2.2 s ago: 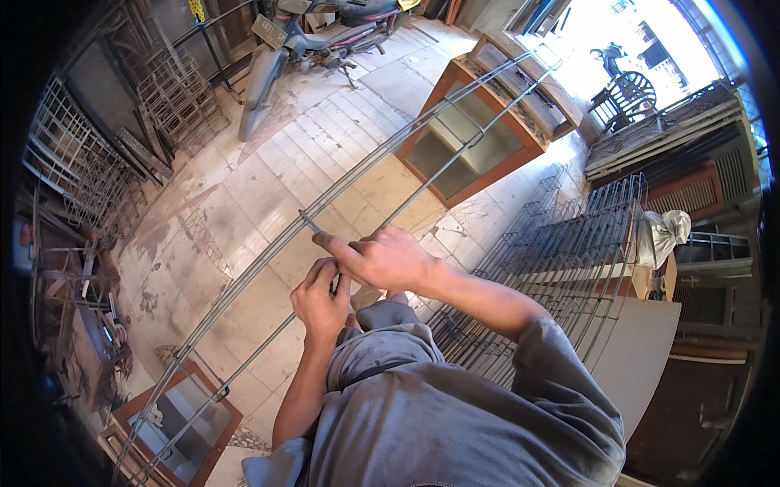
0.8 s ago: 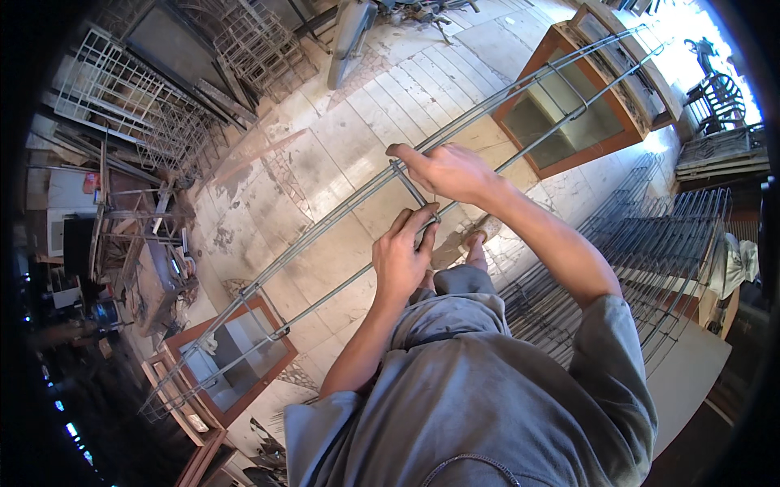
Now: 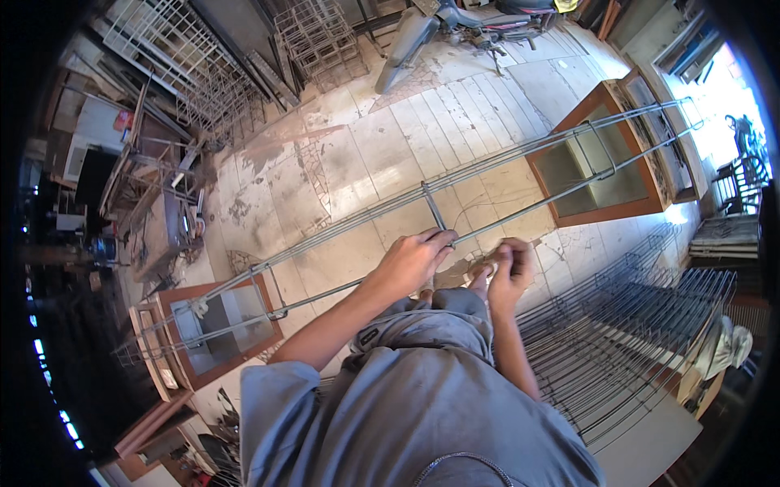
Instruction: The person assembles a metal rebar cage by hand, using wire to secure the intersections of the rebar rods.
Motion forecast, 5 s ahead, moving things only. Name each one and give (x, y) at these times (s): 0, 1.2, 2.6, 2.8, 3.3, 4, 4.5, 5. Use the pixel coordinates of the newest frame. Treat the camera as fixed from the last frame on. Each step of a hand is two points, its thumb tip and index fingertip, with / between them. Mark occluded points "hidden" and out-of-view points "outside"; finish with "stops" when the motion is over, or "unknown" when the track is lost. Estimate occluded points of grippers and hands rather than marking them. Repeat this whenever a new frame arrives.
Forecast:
thin tie wire: (490, 229) (457, 249) (408, 176) (400, 169) (453, 176) (513, 242) (493, 253) (522, 238)
left hand: (448, 251)/(450, 236) (449, 250)/(445, 241) (447, 237)/(445, 247) (445, 232)/(443, 245) (454, 220)/(445, 227) (465, 252)/(458, 244) (444, 252)/(441, 240) (440, 245)/(445, 238)
right hand: (498, 245)/(501, 236) (468, 268)/(467, 259) (458, 248)/(453, 226) (456, 248)/(463, 237) (465, 257)/(470, 258) (408, 267)/(431, 247) (452, 270)/(466, 254) (456, 246)/(456, 246)

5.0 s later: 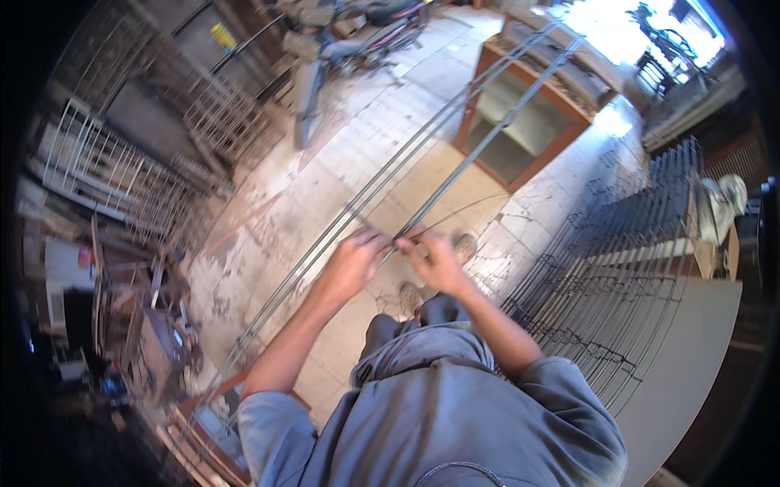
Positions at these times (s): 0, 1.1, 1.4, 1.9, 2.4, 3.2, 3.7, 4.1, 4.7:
long steel rebar cage: (370, 224) (490, 105) (490, 105) (490, 105) (361, 233) (379, 223) (372, 222) (365, 225) (353, 233)
thin tie wire: (457, 211) (560, 184) hidden hidden hidden (480, 261) (483, 264) (486, 268) (459, 265)
left hand: (387, 251)/(388, 242) (429, 263)/(407, 247) (533, 251)/(512, 240) (443, 362)/(432, 365) (352, 310)/(333, 301) (357, 288)/(349, 295) (348, 290)/(346, 295) (344, 293)/(342, 293) (337, 297)/(333, 313)
right hand: (401, 244)/(402, 245) (563, 225)/(562, 229) (572, 128)/(573, 130) (572, 99)/(573, 102) (613, 188)/(612, 196) (576, 290)/(568, 300) (574, 305)/(565, 310) (577, 294)/(568, 301) (497, 188)/(505, 198)

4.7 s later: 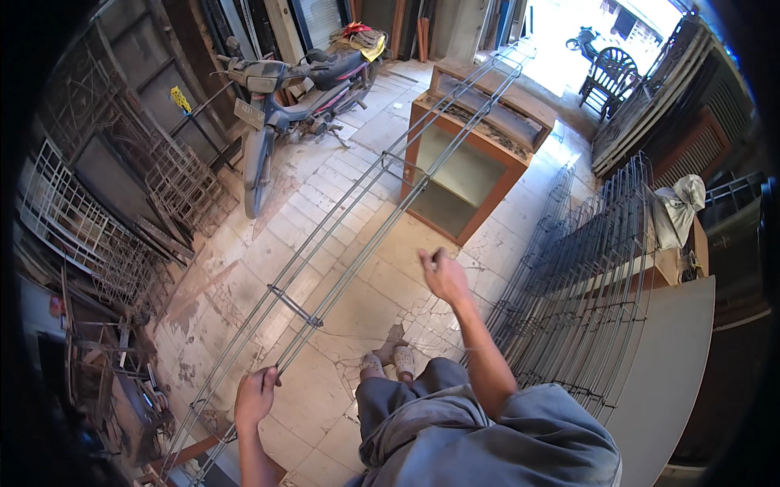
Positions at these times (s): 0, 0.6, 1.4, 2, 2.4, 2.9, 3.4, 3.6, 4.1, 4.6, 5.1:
long steel rebar cage: (295, 306) (302, 316) (245, 382) (245, 382) (245, 382) (245, 382) (245, 382) (245, 382) (245, 382) (245, 382) (256, 384)
left hand: (274, 370)/(273, 384) (272, 390)/(261, 397) (294, 442)/(309, 428) outside outside outside outside outside unknown
right hand: (421, 255)/(434, 262) (377, 239)/(364, 260) (332, 480)/(336, 476) outside outside outside outside outside outside outside outside

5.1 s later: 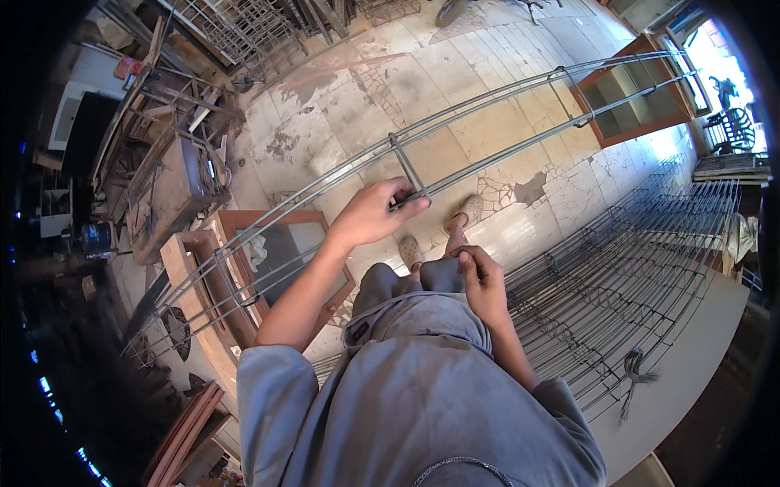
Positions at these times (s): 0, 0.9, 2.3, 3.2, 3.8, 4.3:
long steel rebar cage: (481, 131) (514, 109) (500, 111) stops
left hand: (428, 203)/(413, 202) (419, 203)/(401, 219) (420, 205)/(411, 217) (416, 211)/(409, 209) (420, 206)/(414, 208) (420, 210)/(405, 205)
right hand: (462, 256)/(457, 254) (438, 265)/(437, 258) (439, 259)/(435, 256) (430, 251)/(426, 248) (435, 249)/(434, 248) (433, 244)/(430, 242)

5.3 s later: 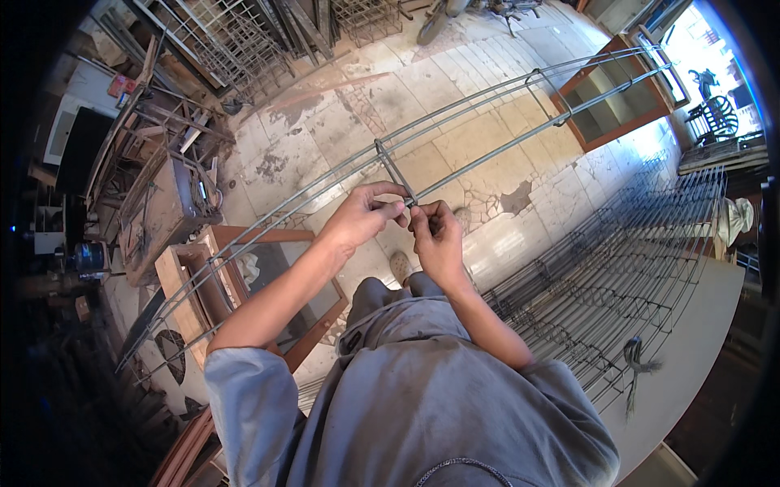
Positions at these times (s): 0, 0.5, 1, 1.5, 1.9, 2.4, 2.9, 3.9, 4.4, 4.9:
long steel rebar cage: (469, 134) (468, 135) (452, 140) (449, 141) (453, 136) (456, 136) (507, 119) (512, 119) (485, 129) (469, 137)
left hand: (405, 207)/(409, 200) (411, 206)/(409, 205) (414, 216)/(411, 206) (427, 210)/(416, 200) (427, 210)/(417, 213) (426, 214)/(417, 202) (416, 213)/(412, 201) (413, 212)/(407, 199) (406, 207)/(400, 208) (412, 208)/(407, 203)
right hand: (414, 214)/(418, 220) (419, 216)/(423, 217) (425, 201)/(418, 176) (426, 196)/(404, 172) (414, 169)/(397, 153) (418, 182)/(382, 155) (405, 167)/(385, 148) (417, 215)/(419, 201) (421, 224)/(419, 207) (434, 222)/(430, 210)

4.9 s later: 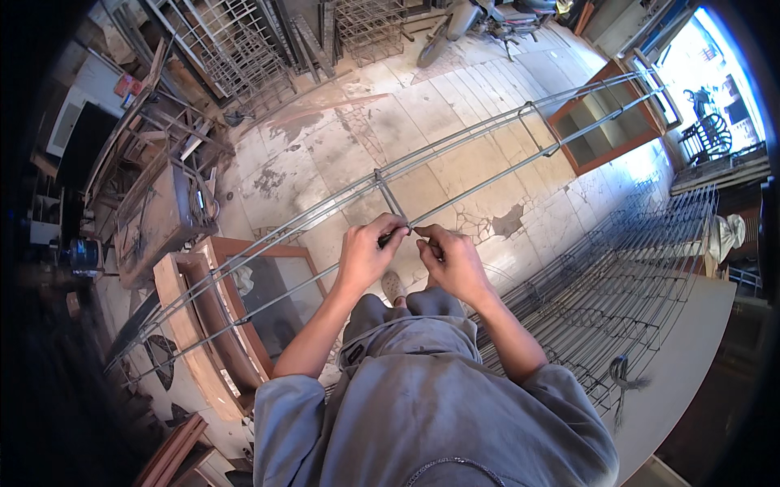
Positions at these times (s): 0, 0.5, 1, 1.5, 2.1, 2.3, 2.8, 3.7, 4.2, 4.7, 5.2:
long steel rebar cage: (461, 164) (456, 168) (458, 165) (453, 168) (454, 165) (457, 167) (472, 156) (464, 160) (513, 145) (495, 102) (495, 102)
thin tie wire: (412, 229) (414, 226) (398, 139) (381, 148) (377, 148) (417, 153) (421, 182) (428, 230) hidden hidden hidden
left hand: (405, 231)/(400, 226) (407, 234)/(403, 225) (400, 234)/(397, 220) (405, 216)/(404, 225) (398, 211)/(394, 221) (405, 210)/(396, 215) (402, 225)/(399, 218) (399, 231)/(400, 224) (378, 230)/(396, 231) (364, 257)/(367, 218) (538, 176)/(535, 141)
right hand: (425, 244)/(421, 233) (427, 251)/(425, 231) (369, 231)/(352, 221) (423, 226)/(421, 210) (418, 229)/(419, 222) (419, 232)/(418, 227) (388, 254)/(392, 241) (444, 238)/(445, 230) (545, 305)/(542, 302) (521, 230)/(518, 234) (561, 264)/(557, 267)

